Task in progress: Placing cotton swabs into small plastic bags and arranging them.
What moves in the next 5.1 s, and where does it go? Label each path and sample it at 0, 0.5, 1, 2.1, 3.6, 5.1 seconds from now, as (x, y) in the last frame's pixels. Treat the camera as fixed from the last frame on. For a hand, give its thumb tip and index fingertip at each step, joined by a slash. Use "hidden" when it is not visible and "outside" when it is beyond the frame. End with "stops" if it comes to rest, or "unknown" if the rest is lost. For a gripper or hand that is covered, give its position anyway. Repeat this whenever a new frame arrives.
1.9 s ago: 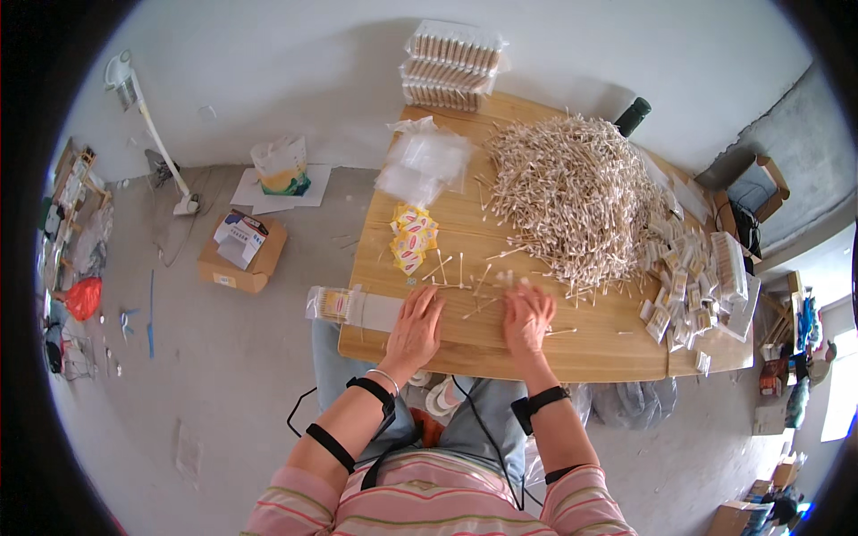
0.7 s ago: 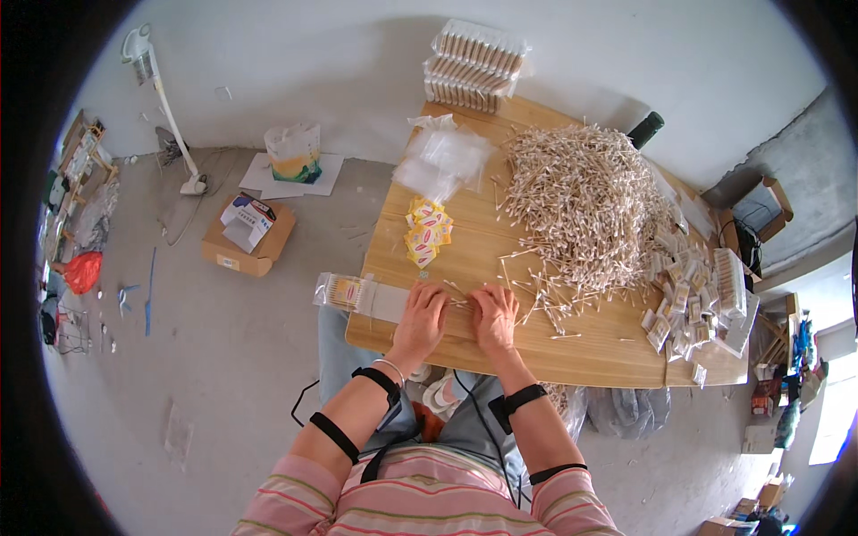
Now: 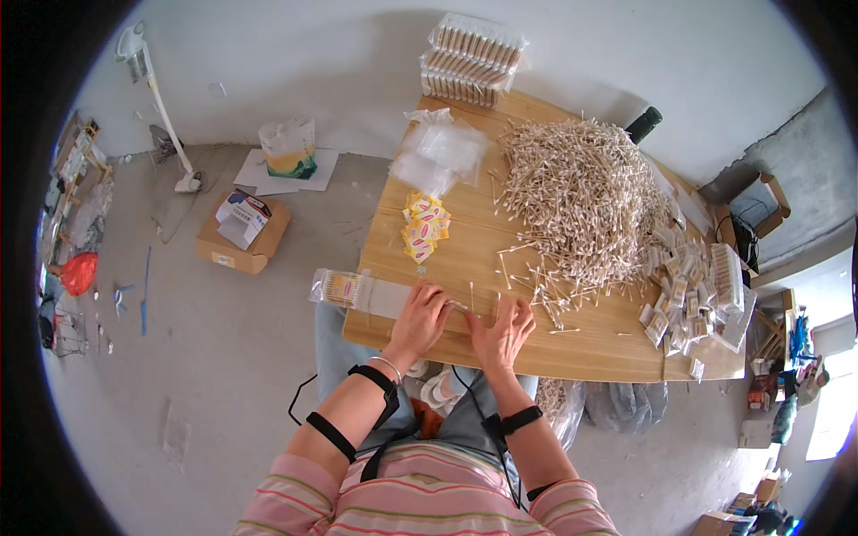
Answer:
bunch of cotton swabs: (457, 307) (462, 313) (465, 313) (466, 307) (471, 296) (468, 308)
left hand: (449, 307)/(448, 300) (453, 317)/(453, 312) (452, 313)/(451, 299) (455, 314)/(455, 298) (472, 312)/(463, 268) (465, 320)/(457, 286)
right hand: (475, 316)/(505, 297) (483, 307)/(489, 293) (495, 287)/(499, 272) (502, 295)/(501, 287) (496, 298)/(498, 284) (506, 297)/(501, 283)

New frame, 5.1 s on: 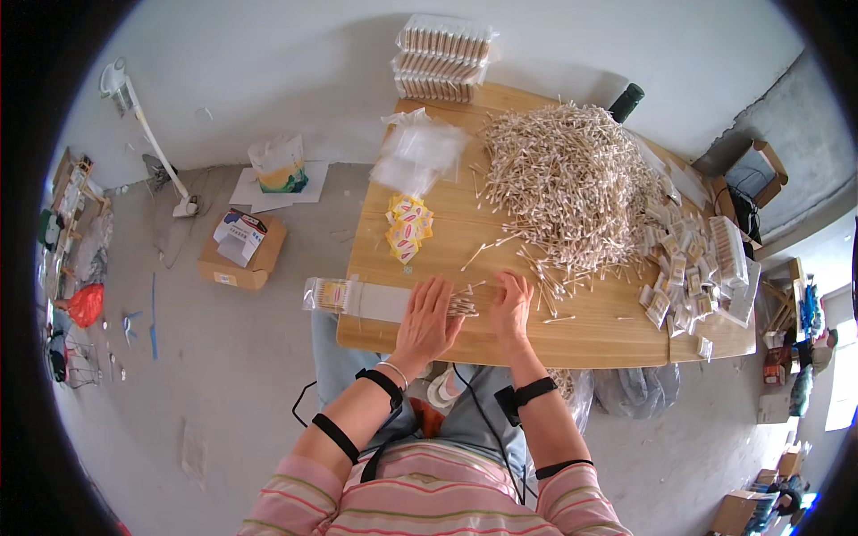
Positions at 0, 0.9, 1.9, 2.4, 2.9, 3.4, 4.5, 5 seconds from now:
bunch of cotton swabs: (460, 304) (438, 304) (443, 298) (444, 300) (429, 305) (438, 308) (440, 305) (430, 306)
left hand: (459, 317)/(448, 283) (433, 305)/(421, 274) (416, 292)/(413, 271) (423, 294)/(421, 270) (407, 283)/(413, 266) (421, 289)/(421, 268) (413, 283)/(420, 264) (396, 279)/(399, 262)
right hand: (500, 290)/(494, 277) (452, 302)/(451, 289) (440, 319)/(462, 269) (460, 290)/(477, 266) (421, 326)/(439, 286) (455, 294)/(466, 271) (445, 304)/(465, 271) (435, 307)/(448, 275)

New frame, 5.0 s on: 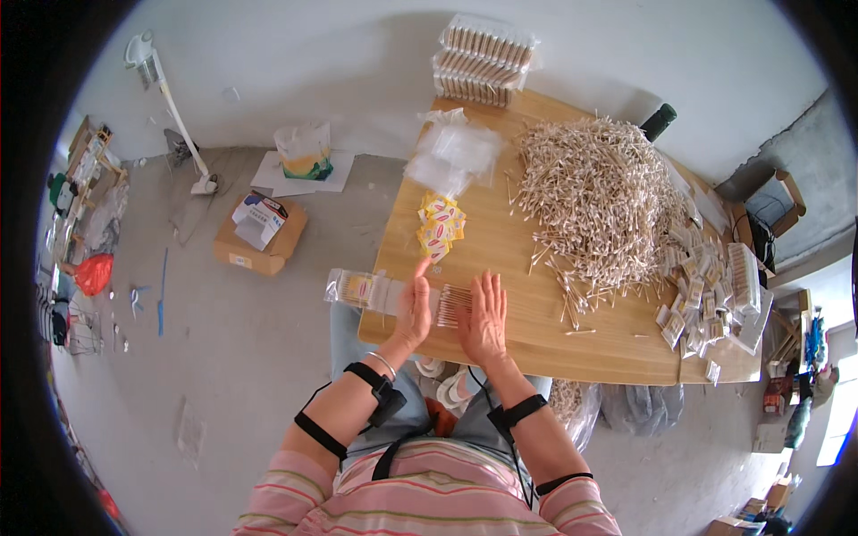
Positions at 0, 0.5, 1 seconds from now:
left hand: (424, 277)/(427, 260) (454, 315)/(443, 278) (454, 314)/(444, 279)
right hand: (459, 309)/(475, 278) (468, 284)/(469, 283) (477, 281)/(478, 282)

